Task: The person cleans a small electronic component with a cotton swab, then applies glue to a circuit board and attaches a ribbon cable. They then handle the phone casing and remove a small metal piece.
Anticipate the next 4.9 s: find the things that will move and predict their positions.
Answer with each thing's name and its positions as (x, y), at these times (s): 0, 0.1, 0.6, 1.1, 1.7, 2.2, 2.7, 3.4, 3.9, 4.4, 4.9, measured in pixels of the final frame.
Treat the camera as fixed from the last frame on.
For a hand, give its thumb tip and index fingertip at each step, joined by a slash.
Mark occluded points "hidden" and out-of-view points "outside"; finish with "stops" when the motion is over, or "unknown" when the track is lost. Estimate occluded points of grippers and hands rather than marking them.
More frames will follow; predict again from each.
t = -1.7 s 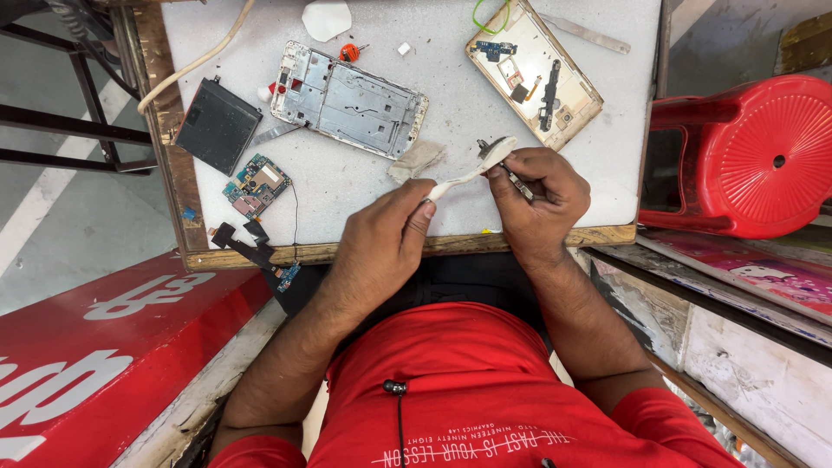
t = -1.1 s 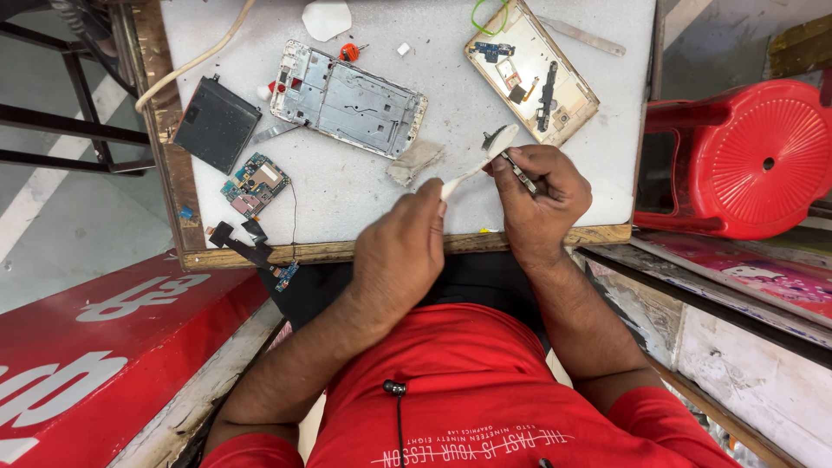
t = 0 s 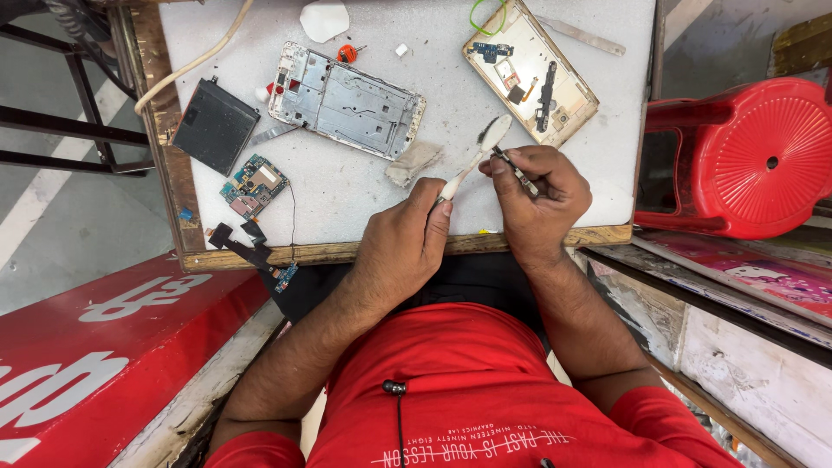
left hand: (449, 207)/(443, 193) (446, 206)/(442, 191) (437, 202)/(434, 189) (445, 211)/(444, 193) (456, 201)/(466, 227) (461, 202)/(463, 220) (466, 208)/(461, 208) (456, 203)/(447, 198) (458, 208)/(455, 204) (453, 200)/(448, 193) (448, 202)/(441, 182)

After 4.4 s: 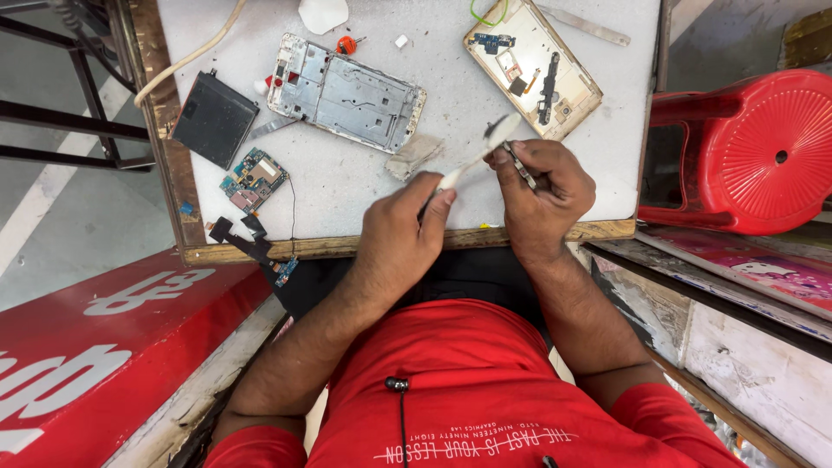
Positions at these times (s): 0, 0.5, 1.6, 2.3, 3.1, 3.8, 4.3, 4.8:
white toothbrush: (464, 166) (463, 169) (446, 170) (443, 162) (489, 164) (470, 168) stops
small black speaker module: (519, 165) (521, 165) (521, 162) (512, 151) (513, 166) (499, 155) (571, 104) (493, 149)
left hand: (451, 193)/(446, 186) (446, 195)/(439, 175) (433, 201)/(443, 218) (416, 194)/(411, 168) (477, 201)/(464, 183) (450, 194)/(436, 191) (438, 202)/(424, 198) (442, 205)/(432, 190)
right hand: (502, 154)/(512, 154) (504, 156)/(514, 154) (509, 159)/(521, 159) (498, 155)/(523, 141) (561, 128)/(504, 96) (555, 85)/(508, 130) (647, 27)/(587, 94) (600, 47)/(556, 85)

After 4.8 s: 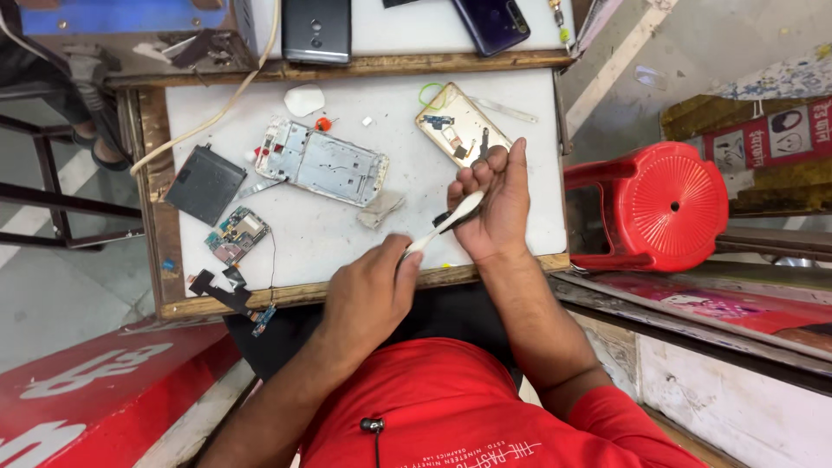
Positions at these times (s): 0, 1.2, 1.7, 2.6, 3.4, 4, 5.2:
white toothbrush: (434, 233) (458, 233) (453, 242) (453, 249) (473, 217) (447, 212) (465, 245)
small black speaker module: (455, 216) (493, 209) (490, 214) hidden hidden (504, 220) (494, 214)
left hand: (417, 259)/(408, 247) (438, 259)/(426, 255) (436, 262)/(423, 262) (440, 271)/(424, 268) (458, 240)/(449, 225) (430, 242)/(420, 231) (448, 266)/(432, 264)
right hand: (526, 144)/(499, 169) (519, 172)/(501, 174) (531, 158)/(505, 167) (528, 161)/(516, 204) (519, 175)/(473, 185) (504, 171)/(500, 210) (501, 180)/(488, 215)

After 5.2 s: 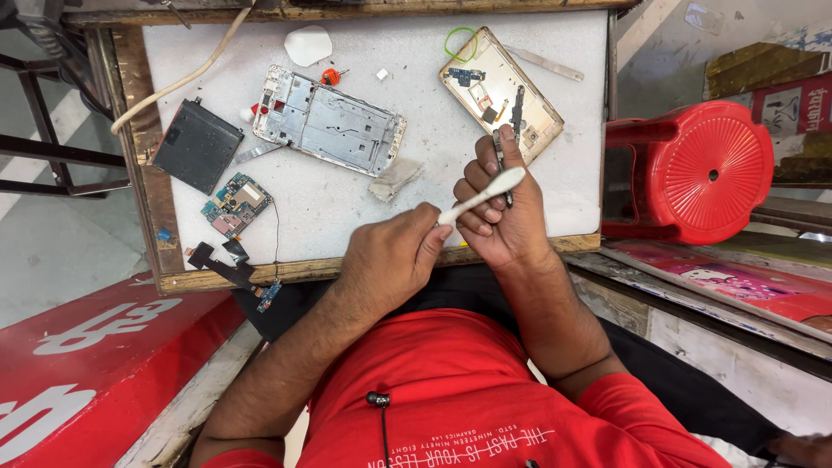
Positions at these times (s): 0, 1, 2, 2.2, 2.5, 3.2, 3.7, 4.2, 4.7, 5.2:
white toothbrush: (468, 204) (389, 175) (441, 141) (429, 139) (405, 161) (412, 205) (449, 208) (443, 203) (452, 216) (465, 206)
small black speaker module: (503, 169) (495, 184) (435, 198) (475, 170) (478, 176) (506, 163) (494, 177) (503, 182) (545, 179) (560, 181)
left hand: (448, 229)/(430, 225) (379, 208)/(373, 184) (441, 203)/(434, 176) (419, 206)/(418, 166) (387, 205)/(399, 163) (399, 229)/(401, 190) (428, 242)/(452, 198) (431, 238)/(455, 197) (449, 245)/(472, 212) (447, 241)/(478, 206)
right hand: (513, 129)/(496, 171) (531, 144)/(502, 160) (447, 212)/(443, 178) (488, 169)/(465, 161) (498, 171)/(468, 157) (517, 144)/(473, 121) (542, 129)/(487, 113) (562, 136)/(529, 110) (606, 131)/(569, 145) (588, 131)/(549, 163)

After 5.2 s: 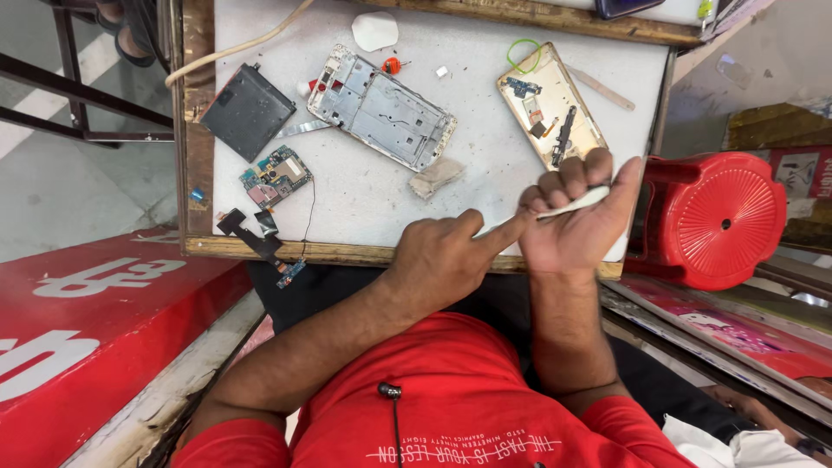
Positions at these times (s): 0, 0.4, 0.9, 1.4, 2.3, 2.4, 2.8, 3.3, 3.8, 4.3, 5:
white toothbrush: (543, 214) (526, 234) (492, 212) (462, 219) (507, 209) (519, 186) (497, 172) (476, 160) stops
small black speaker module: (617, 206) (628, 210) (560, 164) (494, 120) (479, 122) stops
green phone circuit board: (276, 177) (276, 177) (276, 177) (276, 177) (276, 177) (276, 177) (284, 174) (409, 164) (393, 175) (374, 176) (432, 170)
black ribbon cable with small blue board: (252, 239) (252, 239) (252, 239) (252, 239) (252, 239) (252, 236) (252, 225) (252, 209) (232, 213) (264, 219) (340, 229)
left hand: (485, 244)/(528, 216) (478, 257)/(516, 228) (469, 242)/(458, 227) (453, 239)/(446, 213) (373, 215)/(358, 180) (284, 196)/(245, 160) (288, 209)/(248, 168) (384, 175)/(371, 133) (200, 177)/(176, 137) (261, 212)/(251, 200) (305, 234)/(326, 206)
right hand: (647, 161)/(603, 186) (690, 181)/(632, 202) (532, 199)/(505, 188) (508, 152)/(513, 142) (536, 194)/(519, 192) (534, 179)/(528, 174) (509, 165)/(515, 133) (461, 191)/(472, 134) (422, 189)/(428, 139) (401, 191)/(407, 138) (453, 192)/(456, 153)

